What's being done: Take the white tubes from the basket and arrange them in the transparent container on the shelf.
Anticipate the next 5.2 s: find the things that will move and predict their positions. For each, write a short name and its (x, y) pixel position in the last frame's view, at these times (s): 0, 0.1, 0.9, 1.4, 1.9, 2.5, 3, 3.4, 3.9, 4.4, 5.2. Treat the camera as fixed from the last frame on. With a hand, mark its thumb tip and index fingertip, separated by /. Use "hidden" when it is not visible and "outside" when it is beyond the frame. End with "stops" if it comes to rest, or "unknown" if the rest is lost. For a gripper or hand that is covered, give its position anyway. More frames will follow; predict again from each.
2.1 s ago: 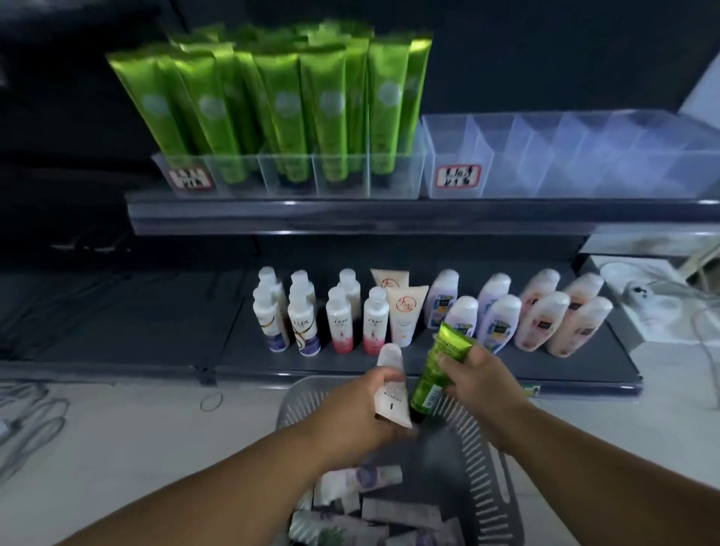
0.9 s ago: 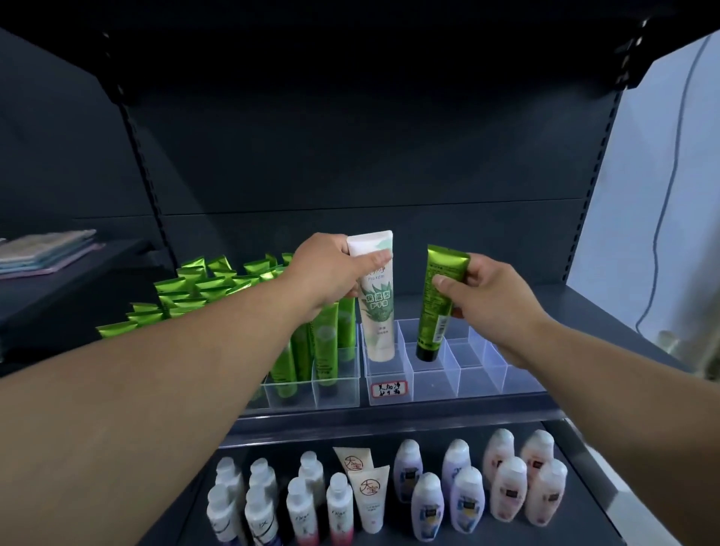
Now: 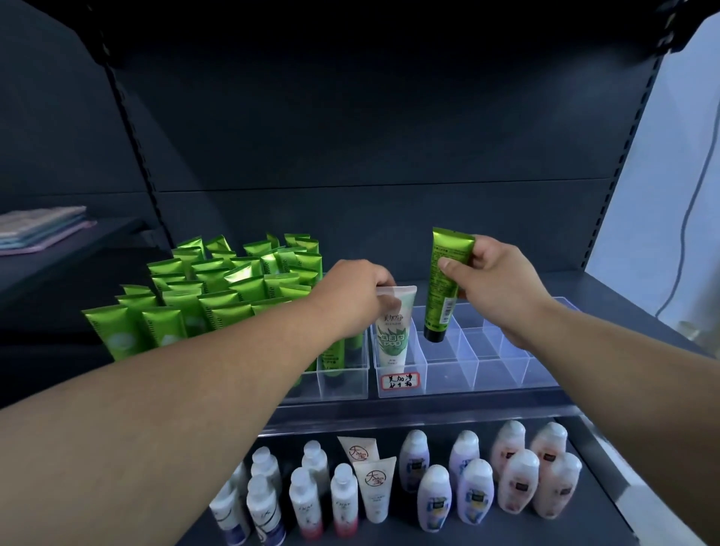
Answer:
shiny green tube: (446, 284) (440, 282) (361, 229) (352, 247) (349, 254) (347, 256) hidden hidden hidden hidden hidden
shiny green tube: hidden hidden (303, 263) (302, 253) (322, 260) (325, 268) (324, 268) (324, 264) (324, 264) (324, 264) hidden
left hand: (400, 296)/(396, 291) (390, 289)/(394, 286) (310, 249)/(314, 245) (314, 236)/(315, 236) (333, 232)/(333, 233) (333, 241)/(336, 242) (326, 246)/(333, 239) (288, 219)/(313, 213) (320, 267)/(300, 228) (348, 538)/(322, 460) outside
right hand: (441, 258)/(437, 254) (434, 256)/(433, 252) (355, 211)/(356, 204) (352, 225)/(352, 216) (351, 236)/(341, 237) (355, 244)/(354, 248) (354, 246)/(352, 241) (371, 241)/(370, 241) (370, 254)/(380, 223) (409, 544)/(411, 469) outside

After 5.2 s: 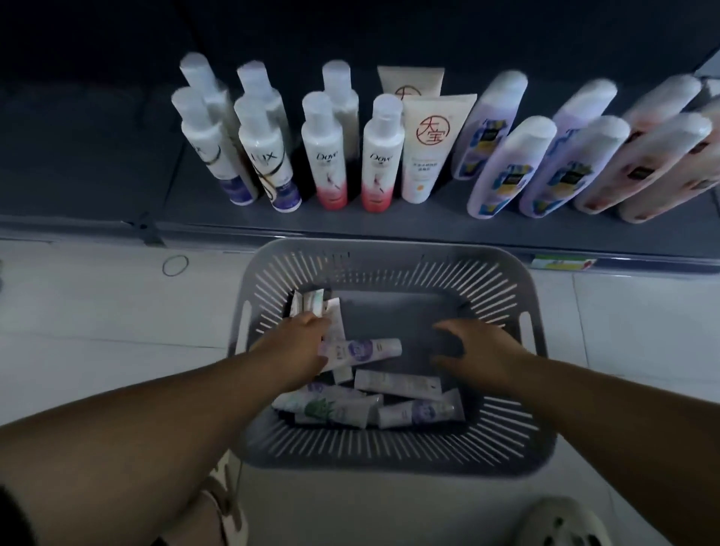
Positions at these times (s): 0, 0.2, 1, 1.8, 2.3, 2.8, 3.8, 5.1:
white tube with purple print: (360, 351) (360, 351) (388, 333) (405, 327) (415, 327) (444, 311) hidden hidden
white tube with green aloe print: (314, 304) (314, 304) (314, 304) (333, 341) (341, 337) (354, 288) hidden hidden
left hand: (328, 354)/(329, 313) (325, 365)/(330, 328) (354, 307)/(354, 305) (346, 338)/(321, 321) (343, 346)/(331, 328) (377, 301)/(358, 292) unknown
right hand: (424, 359)/(431, 322) (410, 354)/(417, 326) (395, 344)/(394, 335) (400, 326)/(403, 320) (411, 324)/(414, 315) (440, 308)/(441, 303) unknown

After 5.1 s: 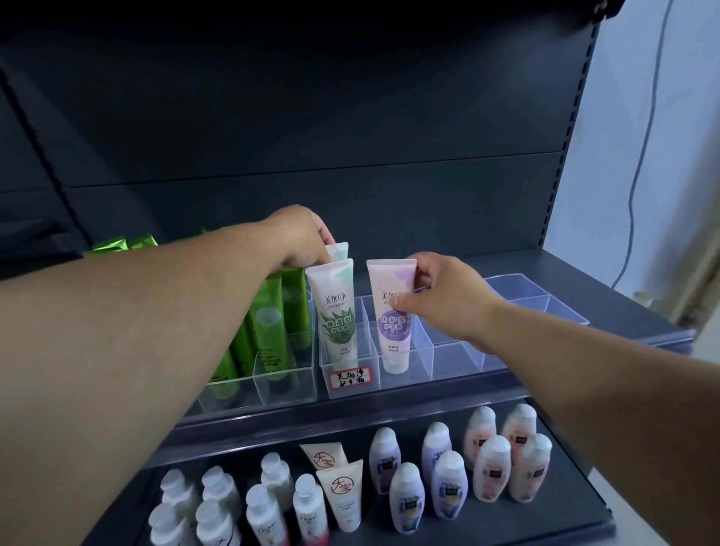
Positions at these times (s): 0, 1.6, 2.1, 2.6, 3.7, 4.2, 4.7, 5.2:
white tube with green aloe print: outside outside outside outside outside (321, 327) (347, 189) (338, 180)
white tube with purple print: outside outside outside outside outside (510, 321) (453, 207) (394, 240)
left hand: (333, 266)/(336, 255) outside unknown
right hand: (392, 301)/(393, 282) outside outside outside (397, 491)/(405, 500) (495, 249)/(502, 256) (452, 180)/(457, 176) (395, 255)/(397, 247)

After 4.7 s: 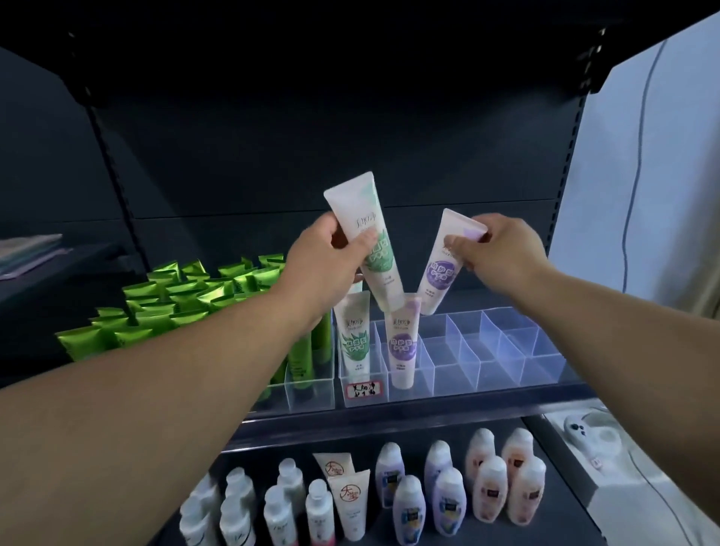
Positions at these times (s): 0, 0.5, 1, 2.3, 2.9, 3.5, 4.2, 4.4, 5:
white tube with purple print: (403, 341) (403, 341) (403, 341) (433, 305) (430, 314) (427, 321) stops
white tube with green aloe print: (356, 286) (356, 286) (356, 286) (356, 286) (353, 285) (351, 284) (464, 275) (450, 312) (441, 339)
white tube with green aloe print: (369, 241) (361, 230) (370, 247) (402, 332) (395, 335) stops
white tube with purple print: (447, 261) (403, 278) stops
left hand: (371, 229)/(367, 221) (355, 212)/(348, 206) (364, 229)/(359, 219) (409, 288)/(405, 288) (403, 285)/(395, 287) (356, 267)/(351, 276) (452, 215)/(460, 208) (427, 267)/(427, 254) (386, 324)/(388, 306)
right hand: (450, 233)/(455, 230) (404, 287)/(406, 281) (414, 262)/(426, 279) (442, 274)/(435, 272) (438, 284)/(436, 271) (392, 295)/(393, 278) (440, 289)/(452, 274) (434, 324)/(443, 309) (446, 330)/(452, 293)

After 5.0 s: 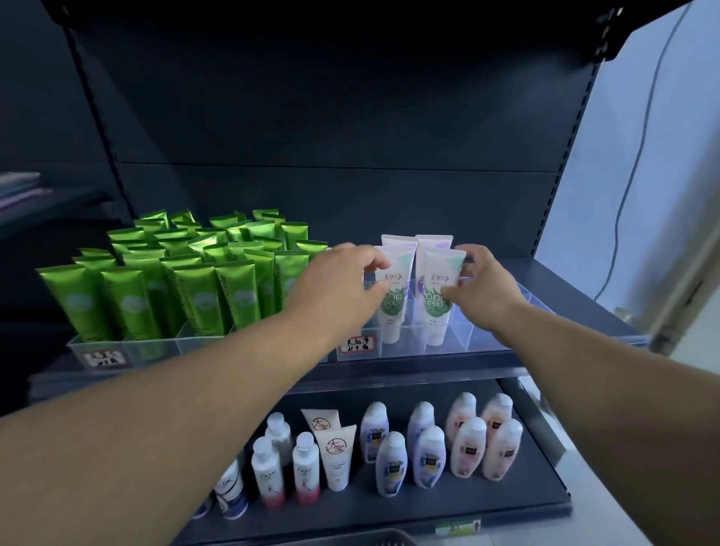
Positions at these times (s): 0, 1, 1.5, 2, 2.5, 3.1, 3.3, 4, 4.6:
white tube with purple print: hidden hidden hidden outside outside outside outside outside (494, 298)
white tube with green aloe print: hidden outside outside outside outside outside outside (322, 531) (383, 267)
right hand: (443, 288)/(452, 253) outside outside outside outside outside outside (425, 505)/(427, 499) (518, 255)/(513, 249)

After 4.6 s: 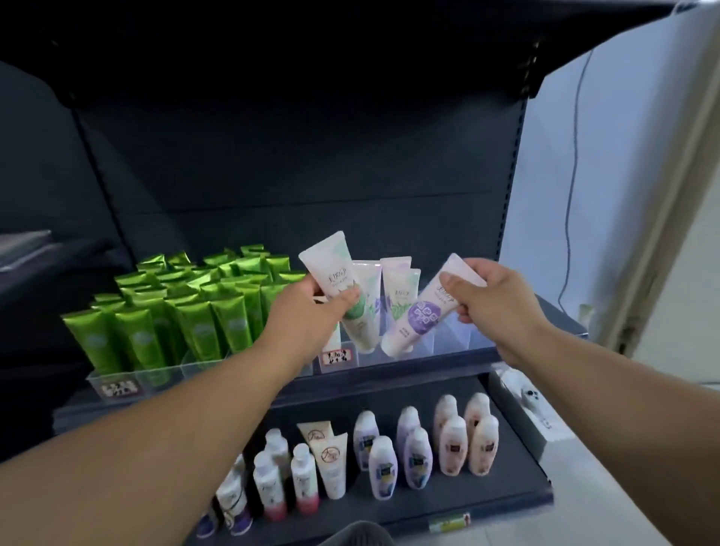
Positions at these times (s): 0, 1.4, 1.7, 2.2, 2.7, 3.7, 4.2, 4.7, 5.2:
white tube with purple print: (431, 307) (327, 269) (322, 269) (322, 269) (322, 269) (322, 269) hidden hidden hidden
white tube with green aloe print: (343, 290) (285, 228) (295, 218) (422, 227) (441, 305) (438, 308) hidden hidden hidden
gray slotted plastic basket: (360, 535) (360, 535) (360, 535) (360, 535) (360, 535) (360, 535) (360, 535) outside outside
left hand: (356, 286)/(348, 280) (293, 227)/(276, 209) (305, 216)/(287, 196) (420, 229)/(408, 190) (409, 333)/(412, 318) (345, 468)/(345, 445) outside outside outside
right hand: (448, 272)/(445, 267) (325, 269)/(321, 264) (320, 216)/(319, 216) (421, 204)/(420, 199) (444, 283)/(443, 276) (371, 458)/(387, 426) outside outside outside

